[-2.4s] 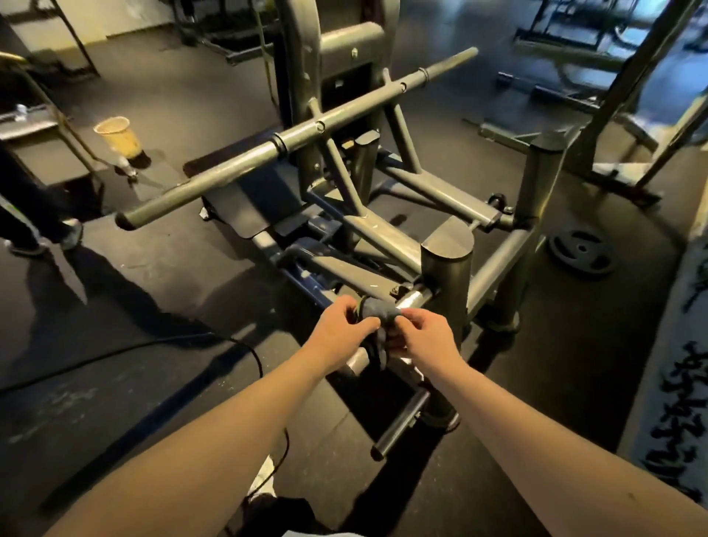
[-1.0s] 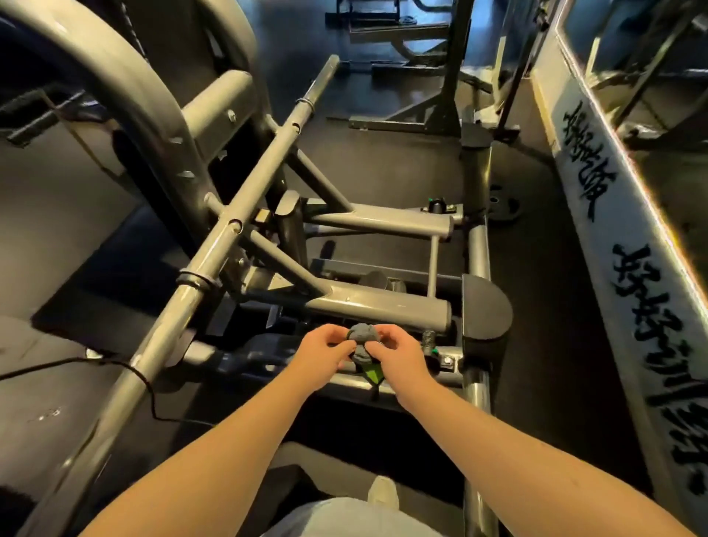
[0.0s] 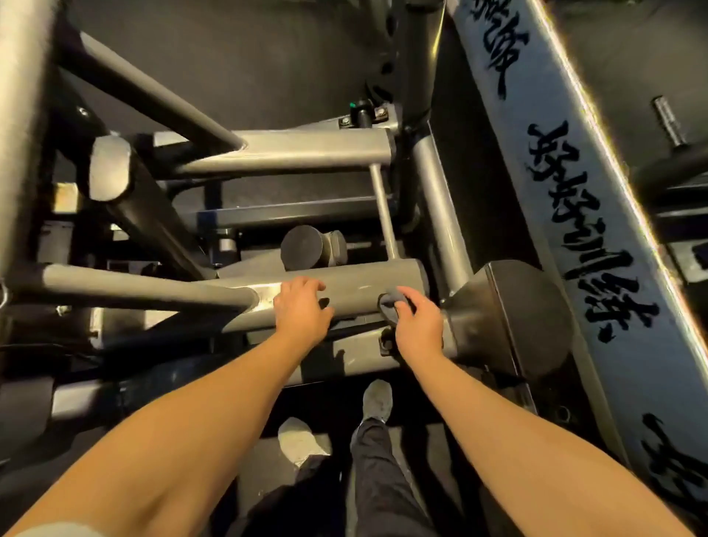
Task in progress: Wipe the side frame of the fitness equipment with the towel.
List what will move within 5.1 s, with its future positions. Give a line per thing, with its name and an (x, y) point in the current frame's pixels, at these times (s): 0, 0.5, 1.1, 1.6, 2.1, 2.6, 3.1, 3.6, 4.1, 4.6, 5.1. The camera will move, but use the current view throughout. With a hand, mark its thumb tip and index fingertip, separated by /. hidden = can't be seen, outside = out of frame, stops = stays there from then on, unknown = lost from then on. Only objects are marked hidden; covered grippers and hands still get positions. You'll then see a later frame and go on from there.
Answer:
gray towel: (391, 306) (366, 287) (400, 278) (392, 283) (395, 279) (391, 255) (360, 261) (328, 296) (348, 285) (324, 270) (338, 296)
left hand: (331, 307)/(321, 284) (327, 308)/(318, 271) (328, 308)/(318, 268) (315, 308)/(296, 272) (317, 307)/(298, 270) (317, 307)/(296, 267) (316, 306)/(294, 266) (316, 306)/(295, 266) (300, 311)/(288, 285) (251, 325)/(218, 322) (250, 321)/(216, 329)
right hand: (403, 302)/(400, 287) (370, 301)/(366, 284) (406, 282)/(407, 276) (400, 294)/(402, 279) (402, 289)/(405, 279) (402, 261)/(398, 264) (364, 264)/(368, 269) (328, 309)/(326, 303) (344, 298)/(346, 287) (324, 276)/(326, 264) (349, 313)/(342, 285)

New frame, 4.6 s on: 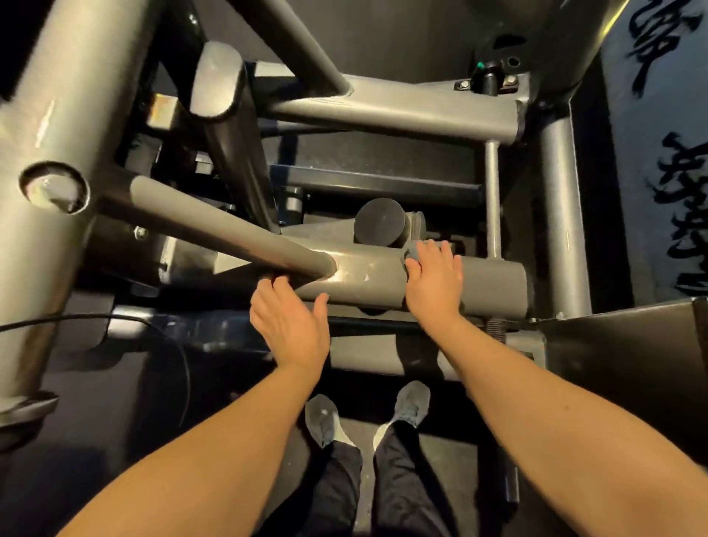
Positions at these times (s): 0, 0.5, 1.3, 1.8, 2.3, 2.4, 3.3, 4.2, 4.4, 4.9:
gray towel: (413, 252) (423, 286) (419, 278) (361, 252) (363, 288) (337, 281) (356, 301) (363, 251) (409, 258) (390, 282)
left hand: (323, 297)/(288, 285) (322, 292)/(284, 292) (320, 292)/(287, 291) (320, 292)/(286, 290) (318, 292)/(286, 294) (318, 293)/(285, 293) (304, 293)/(282, 294) stops
right hand: (413, 259)/(415, 246) (431, 309)/(430, 275) (418, 299)/(423, 276) (363, 267)/(365, 267) (372, 286)/(370, 285) (347, 283)/(346, 281) (373, 311)/(371, 300) (366, 248)/(364, 252) (415, 259)/(412, 249) (399, 304)/(395, 271)

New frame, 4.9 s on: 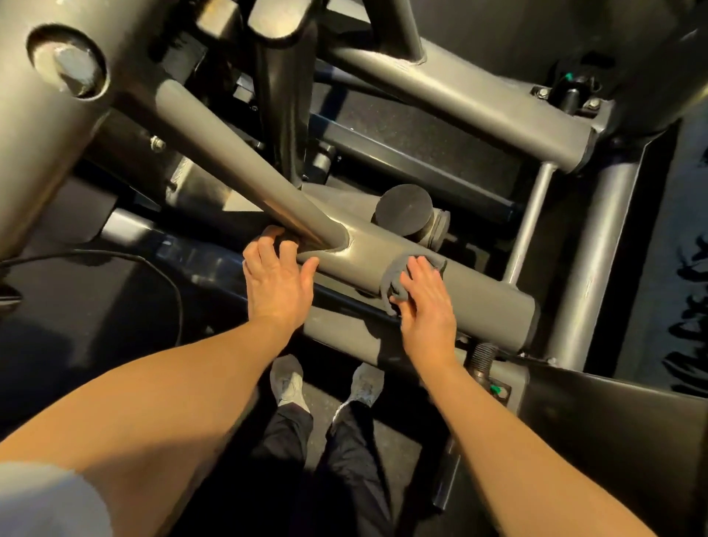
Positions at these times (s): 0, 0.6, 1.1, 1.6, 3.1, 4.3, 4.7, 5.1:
gray towel: (399, 276) (395, 298) (314, 268) (210, 235) (191, 174) (351, 281) (324, 180) (297, 199)
left hand: (309, 261)/(287, 255) (311, 260)/(290, 252) (310, 282)/(302, 270) (226, 222)/(221, 221) (196, 185)/(177, 183) (309, 255)/(311, 247) (267, 159)/(236, 177) (268, 164)/(240, 182)
right hand: (401, 300)/(408, 267) (391, 308)/(394, 306) (318, 297)/(311, 281) (354, 256)/(355, 228) (341, 266)/(349, 242) (361, 265)/(352, 252) (344, 189)/(333, 183) (313, 202)/(301, 199)

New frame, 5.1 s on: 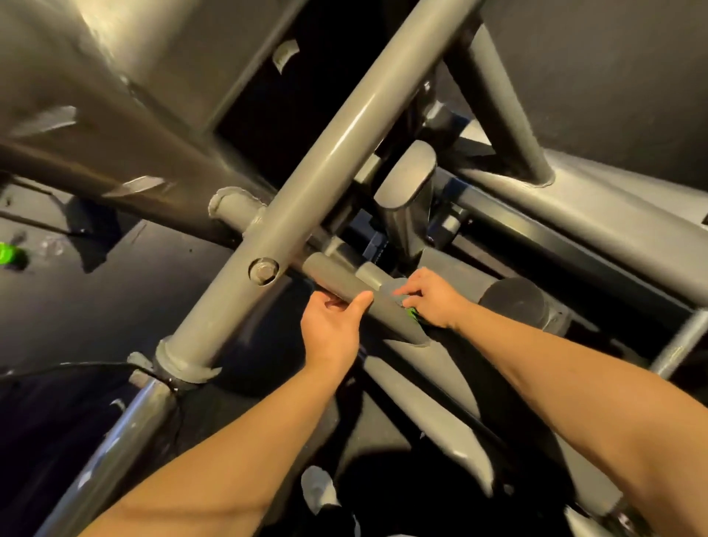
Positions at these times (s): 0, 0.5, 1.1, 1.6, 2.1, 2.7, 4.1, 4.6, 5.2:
gray towel: (396, 295) (336, 247) (353, 254) (379, 291) (410, 310) (342, 350) (373, 334) (358, 378) (248, 376)
left hand: (366, 291)/(347, 299) (368, 295)/(345, 300) (339, 273)/(331, 285) (321, 279)/(330, 303) (325, 288)/(330, 290) (327, 340)/(327, 327) (366, 324)/(365, 324) (350, 362)/(348, 363) (179, 346)/(191, 325)
right hand: (408, 300)/(399, 294) (348, 264)/(338, 259) (363, 256)/(352, 248) (387, 295)/(375, 293) (423, 322)/(408, 324) (397, 347)/(378, 329) (390, 314)/(381, 289) (356, 356)/(366, 369) (248, 364)/(242, 368)

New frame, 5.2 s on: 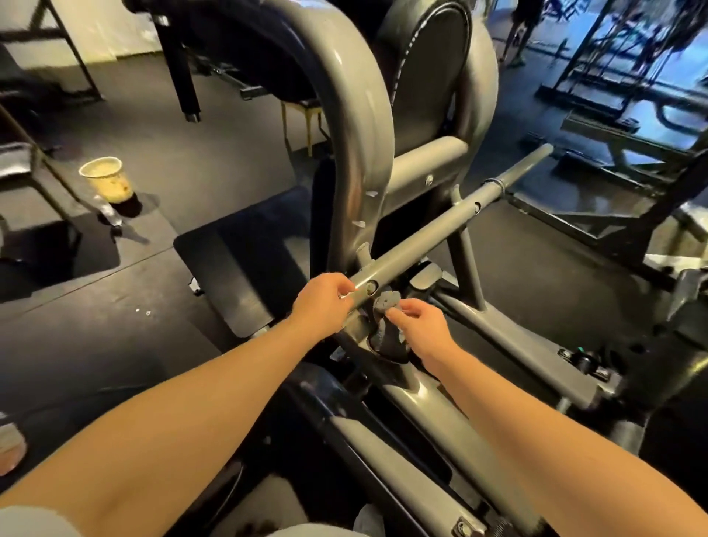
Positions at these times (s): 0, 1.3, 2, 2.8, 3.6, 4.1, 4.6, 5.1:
gray towel: (387, 318) (341, 287) (300, 308) (300, 312) (295, 326) (297, 339) (304, 350) (304, 324)
left hand: (348, 297)/(353, 291) (312, 321)/(305, 308) (275, 344)/(272, 341) (272, 347)/(272, 345) (265, 352)/(263, 346) stops
right hand: (389, 312)/(388, 311) (356, 301)/(345, 288) (305, 318)/(304, 308) (299, 323)/(301, 321) (296, 340)/(298, 332) (288, 337)/(292, 341) (301, 351)/(300, 351) (308, 332)/(309, 332)

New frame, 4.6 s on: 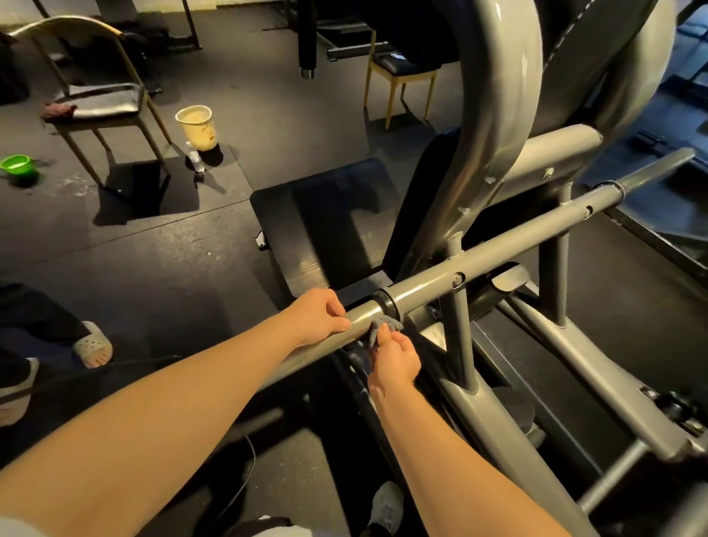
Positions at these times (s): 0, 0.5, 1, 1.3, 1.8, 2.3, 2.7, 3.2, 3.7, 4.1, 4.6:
gray towel: (382, 330) (393, 306) (364, 292) (350, 300) (348, 303) (346, 307) (307, 328) (273, 342) (282, 339) (272, 344) (324, 319)
left hand: (350, 324)/(346, 315) (349, 324)/(344, 319) (332, 333)/(328, 327) (328, 333)/(325, 327) (303, 345)/(301, 338) (274, 365)/(279, 347) (267, 370)/(271, 354) (257, 372)/(255, 360) (245, 380)/(243, 368) (240, 377)/(236, 368) (237, 380)/(231, 372)
right hand: (378, 330)/(377, 330) (395, 315)/(397, 315) (365, 289)/(357, 289) (364, 309)/(352, 297) (360, 333)/(347, 301) (363, 337)/(345, 305) (328, 356)/(302, 333) (299, 361)/(279, 341) (301, 381)/(283, 328) (292, 374)/(276, 347) (332, 339)/(323, 331)

